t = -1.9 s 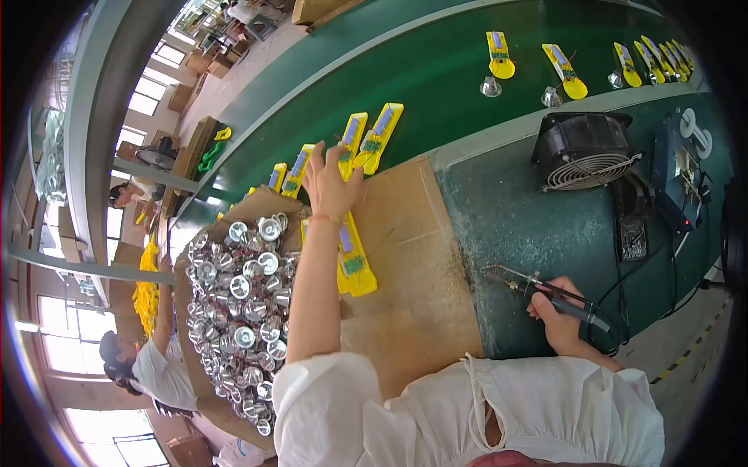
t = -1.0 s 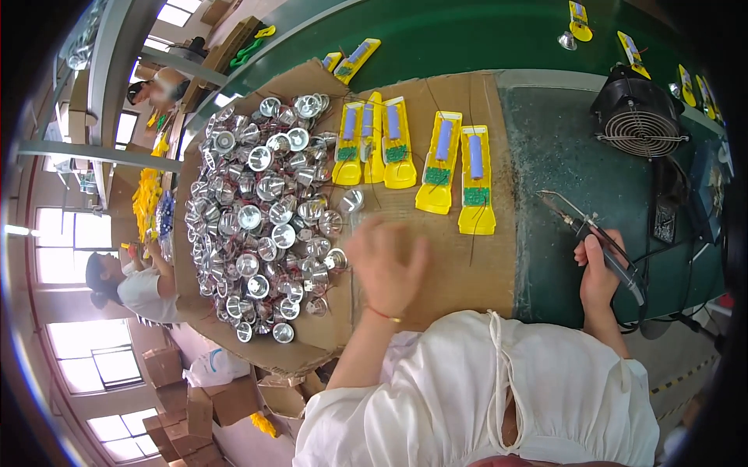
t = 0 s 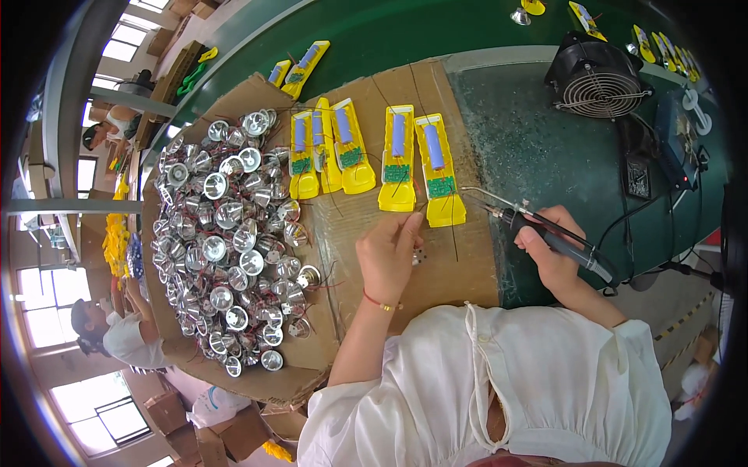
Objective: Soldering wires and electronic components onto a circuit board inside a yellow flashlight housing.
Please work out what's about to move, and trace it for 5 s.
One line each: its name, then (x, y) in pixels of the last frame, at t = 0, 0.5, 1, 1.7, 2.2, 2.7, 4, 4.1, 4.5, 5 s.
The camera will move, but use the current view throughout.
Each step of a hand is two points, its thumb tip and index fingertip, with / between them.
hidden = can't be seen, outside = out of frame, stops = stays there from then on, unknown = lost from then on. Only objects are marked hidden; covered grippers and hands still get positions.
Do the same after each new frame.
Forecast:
soldering iron with solder feed tube: (549, 237) (532, 220) (531, 217) (547, 220) (539, 227) (547, 227) (573, 214) (578, 211) (573, 221) (557, 248)
yellow flashlight housing with circuit board: (397, 158) (397, 158) (397, 158) (397, 158) (397, 158) (397, 158) (406, 158) (428, 182) (433, 194) (433, 194)
silver reflector cup with wires: (417, 253) hidden hidden hidden (443, 243) (442, 245) (431, 49) stops
silver reflector cup with wires: hidden hidden hidden hidden hidden hidden hidden hidden (287, 213) (407, 270)
left hand: (418, 219)/(416, 222) (434, 210)/(429, 211) (436, 209)/(431, 213) (432, 205)/(428, 207) (442, 208)/(435, 208) (440, 207)/(435, 206) (421, 168)/(408, 129) (444, 188)/(426, 144) (303, 232)/(296, 215) (403, 240)/(399, 233)
right hand: (523, 228)/(531, 219) (505, 212)/(511, 207) (504, 209)/(509, 206) (523, 211)/(527, 207) (510, 218)/(516, 212) (521, 217)/(526, 213) (556, 202)/(556, 200) (561, 199)/(559, 196) (560, 209)/(558, 204) (530, 241)/(534, 235)

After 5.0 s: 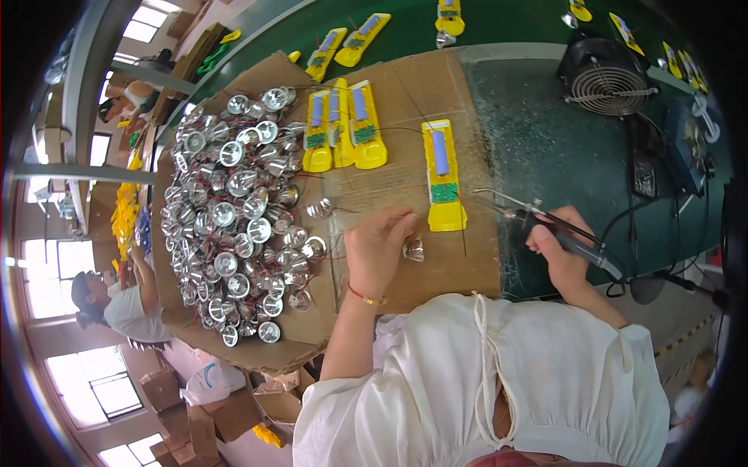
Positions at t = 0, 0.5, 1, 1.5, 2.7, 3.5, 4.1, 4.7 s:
soldering iron with solder feed tube: (561, 236) (540, 237) (538, 236) (541, 236) (549, 232) (556, 236) (546, 235) (535, 225)
silver reflector cup with wires: (413, 248) (417, 248) (421, 249) (420, 246) (419, 244) (419, 241) (427, 247) (430, 247)
left hand: (410, 218)/(407, 211) (441, 212)/(435, 213) (444, 214)/(436, 216) (446, 212)/(436, 219) (446, 213)/(437, 216) (410, 234)/(411, 224) (430, 227)/(428, 221) (437, 213)/(434, 219)
right hand: (535, 226)/(540, 221) (510, 228)/(518, 222) (509, 228)/(516, 223) (511, 226)/(518, 223) (522, 222)/(527, 219) (531, 226)/(535, 223) (520, 226)/(526, 221) (507, 217)/(512, 215)

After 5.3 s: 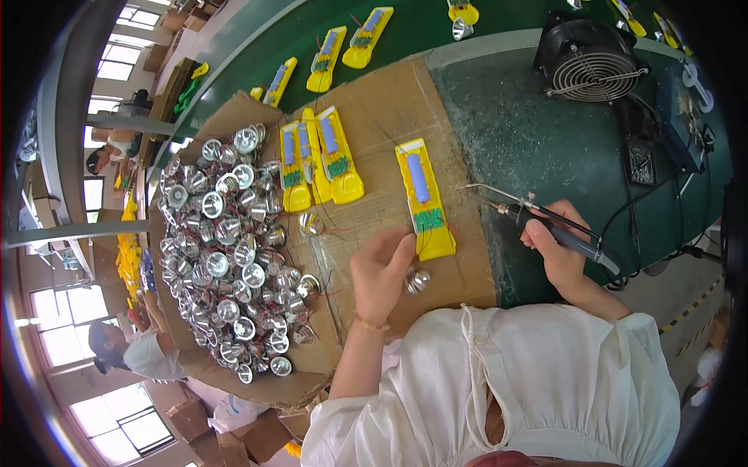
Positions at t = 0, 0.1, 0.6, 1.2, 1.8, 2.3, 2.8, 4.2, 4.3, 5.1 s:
soldering iron with solder feed tube: (561, 235) (570, 227) (559, 224) (564, 208) (538, 250) (525, 250) (529, 245) (564, 222) (563, 223) (567, 208)
yellow flashlight housing with circuit board: (423, 198) (425, 197) (460, 11) stops
yellow flashlight housing with circuit board: (367, 37) (367, 37) (370, 32) (419, 194) (419, 194) (419, 194) (419, 194) (421, 91) (417, 70) (409, 36)
silver reflector cup with wires: (417, 281) (430, 281) (459, 33) stops
silver reflector cup with wires: (311, 223) (311, 223) (311, 223) (311, 223) hidden hidden hidden (435, 160) (426, 130) (384, 45)
left hand: (412, 241)/(409, 240) (418, 238)/(414, 239) (370, 57)/(354, 55) (367, 234)/(358, 234) (414, 246)/(411, 247) (418, 235)/(415, 240) (417, 233)/(414, 238) (415, 128)/(411, 140) (408, 101)/(403, 112) (387, 261)/(372, 244)
right hand: (530, 223)/(535, 218) (539, 215)/(544, 211) (533, 213)/(539, 212) (545, 197)/(546, 196) (505, 243)/(512, 234) (491, 245)/(500, 238) (497, 238)/(503, 232) (538, 209)/(542, 208) (537, 210)/(541, 209) (548, 195)/(547, 196)

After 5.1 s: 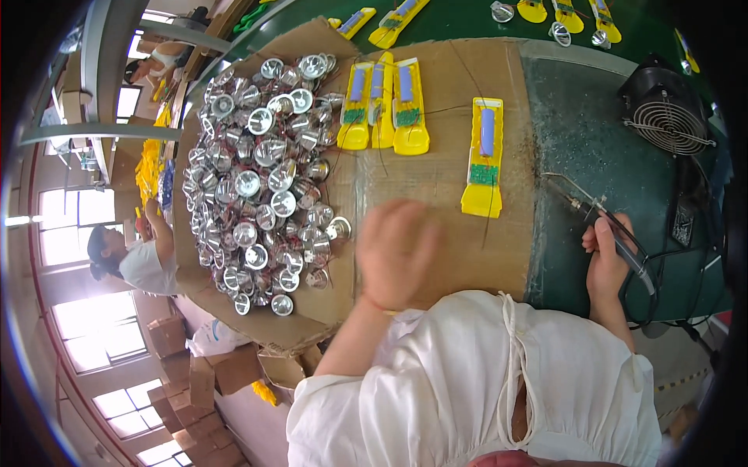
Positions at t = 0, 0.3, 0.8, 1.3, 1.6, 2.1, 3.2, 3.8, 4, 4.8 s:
soldering iron with solder feed tube: (612, 236) (610, 254) (576, 251) (568, 233) (568, 232) (574, 234) (571, 241) (583, 245) (596, 247) (602, 244)
yellow flashlight housing with circuit board: (484, 158) (484, 158) (484, 158) (484, 158) (484, 158) (484, 158) (484, 158) (484, 158) (488, 155) (545, 19)
yellow flashlight housing with circuit board: (397, 21) (397, 21) (397, 21) (397, 21) (397, 21) (397, 21) (397, 21) (397, 21) (397, 21) (467, 24)
left hand: (434, 225)/(425, 203) (364, 218)/(361, 219) (461, 190)/(456, 190) (463, 182)/(457, 185) (463, 183)/(458, 185) (461, 186)/(457, 187) (466, 200)/(462, 197) (465, 201)/(461, 197) (466, 197)/(455, 184) (459, 49)/(451, 23)
right hand: (600, 216)/(598, 217) (595, 227)/(593, 228) (552, 234)/(558, 232) (541, 215)/(546, 213) (542, 214)/(547, 213) (550, 216)/(555, 215) (546, 224)/(552, 222) (561, 227)/(566, 224) (574, 226)/(578, 224) (581, 219)/(583, 220)

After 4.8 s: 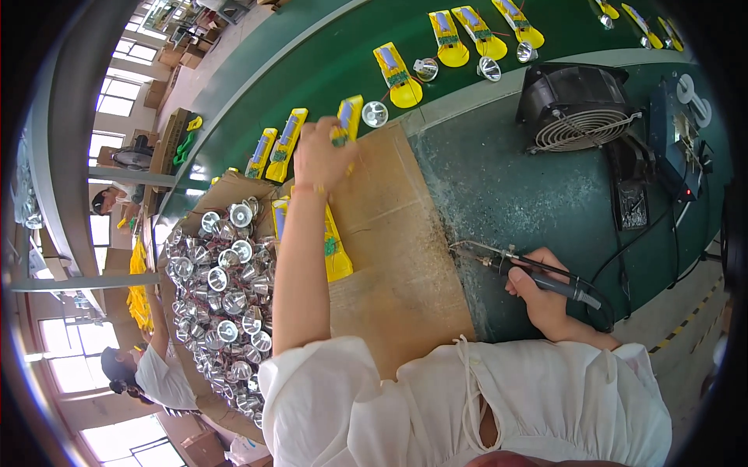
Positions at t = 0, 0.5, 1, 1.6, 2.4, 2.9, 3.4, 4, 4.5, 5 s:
soldering iron with solder feed tube: (542, 280) (547, 269) (548, 288) (515, 313) (514, 310) (508, 308) (525, 306) (520, 314) (511, 314) (523, 309)
yellow flashlight housing with circuit board: (346, 126) (416, 263) stops
silver reflector cup with wires: hidden hidden hidden (381, 290) (363, 270) stops
left hand: (352, 150)/(337, 125) (335, 333)/(313, 328) (289, 298)/(284, 297) (407, 300)/(403, 299) (408, 293)/(403, 290) (408, 292)/(403, 294) (411, 301)/(400, 300) (417, 311)/(411, 310) (413, 297)/(409, 299) (411, 296)/(408, 299)
right hand: (512, 269)/(516, 266) (524, 255)/(525, 255) (522, 274)/(523, 272) (489, 309)/(496, 299) (483, 309)/(491, 299) (477, 303)/(484, 298) (496, 297)/(502, 293) (490, 309)/(496, 301) (483, 309)/(490, 303) (497, 303)/(503, 297)

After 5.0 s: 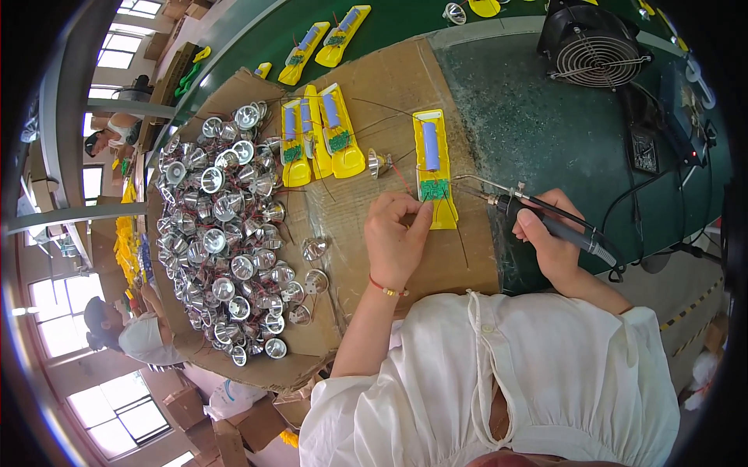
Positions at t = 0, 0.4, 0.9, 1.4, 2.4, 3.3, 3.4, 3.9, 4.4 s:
soldering iron with solder feed tube: (549, 223) (577, 208) (574, 210) (573, 195) (553, 254) (542, 252) (545, 253) (549, 254) (540, 261)
yellow flashlight housing with circuit board: (434, 169) (443, 155) (434, 7) (434, 7) (434, 7) (434, 7) (434, 7) hidden hidden
yellow flashlight housing with circuit board: (342, 36) (342, 36) (361, 26) (431, 109) (439, 204) stops
silver reflector cup with wires: hidden (436, 246) (420, 31) stops
silver reflector cup with wires: (379, 162) (379, 162) (379, 162) (389, 200) (406, 269) (418, 272) (418, 272) (416, 273) hidden
left hand: (427, 205)/(423, 208) (432, 192)/(430, 199) (369, 25)/(342, 3) (432, 161)/(428, 99) (403, 233)/(402, 227) (419, 242)/(417, 244) (419, 241)/(416, 244) (394, 275)/(393, 256) (423, 251)/(418, 247)
right hand: (522, 212)/(528, 209) (551, 191)/(555, 190) (546, 191)/(551, 192) (550, 180)/(553, 180) (522, 242)/(532, 236) (512, 241)/(519, 238) (518, 242)/(524, 236) (519, 244)/(526, 239) (512, 254)/(518, 246)

